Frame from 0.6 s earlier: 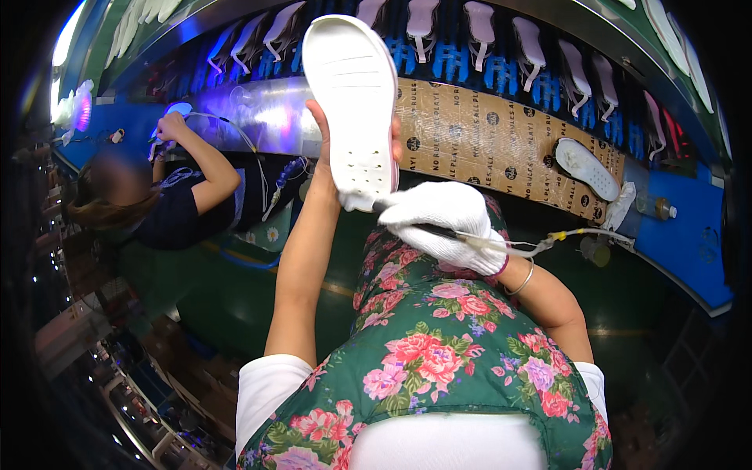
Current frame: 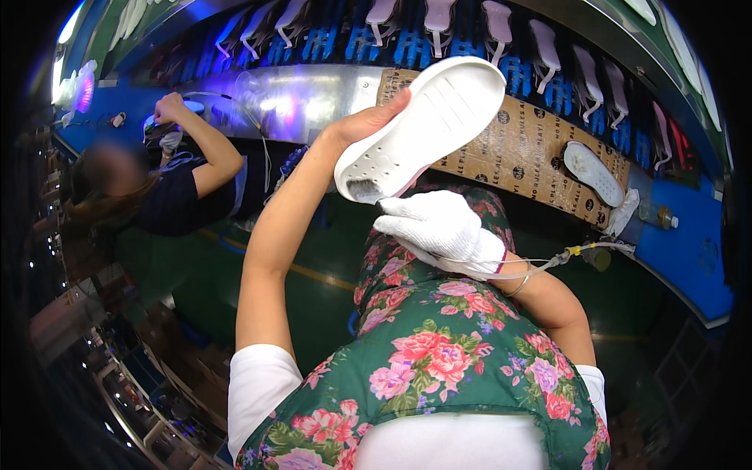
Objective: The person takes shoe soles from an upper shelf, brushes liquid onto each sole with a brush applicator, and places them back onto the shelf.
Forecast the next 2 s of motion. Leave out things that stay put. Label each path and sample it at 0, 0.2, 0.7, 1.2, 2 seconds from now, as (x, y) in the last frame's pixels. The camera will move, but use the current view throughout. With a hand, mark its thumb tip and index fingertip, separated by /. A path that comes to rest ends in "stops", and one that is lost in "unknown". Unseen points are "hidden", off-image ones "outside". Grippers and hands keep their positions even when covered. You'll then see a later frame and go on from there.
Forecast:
white shoe sole: (421, 128) (423, 143) (416, 133) (404, 113) (399, 135)
brush applicator with tube: (409, 216) (425, 218) (431, 203) (445, 157) (456, 176)
left hand: (400, 86)/(438, 116) (422, 99)/(433, 131) (423, 96)/(424, 122) (380, 76)/(429, 89) (333, 150)/(409, 114)
right hand: (399, 229)/(382, 220) (401, 227)/(390, 216) (414, 212)/(405, 202) (449, 161)/(445, 143) (443, 180)/(440, 163)

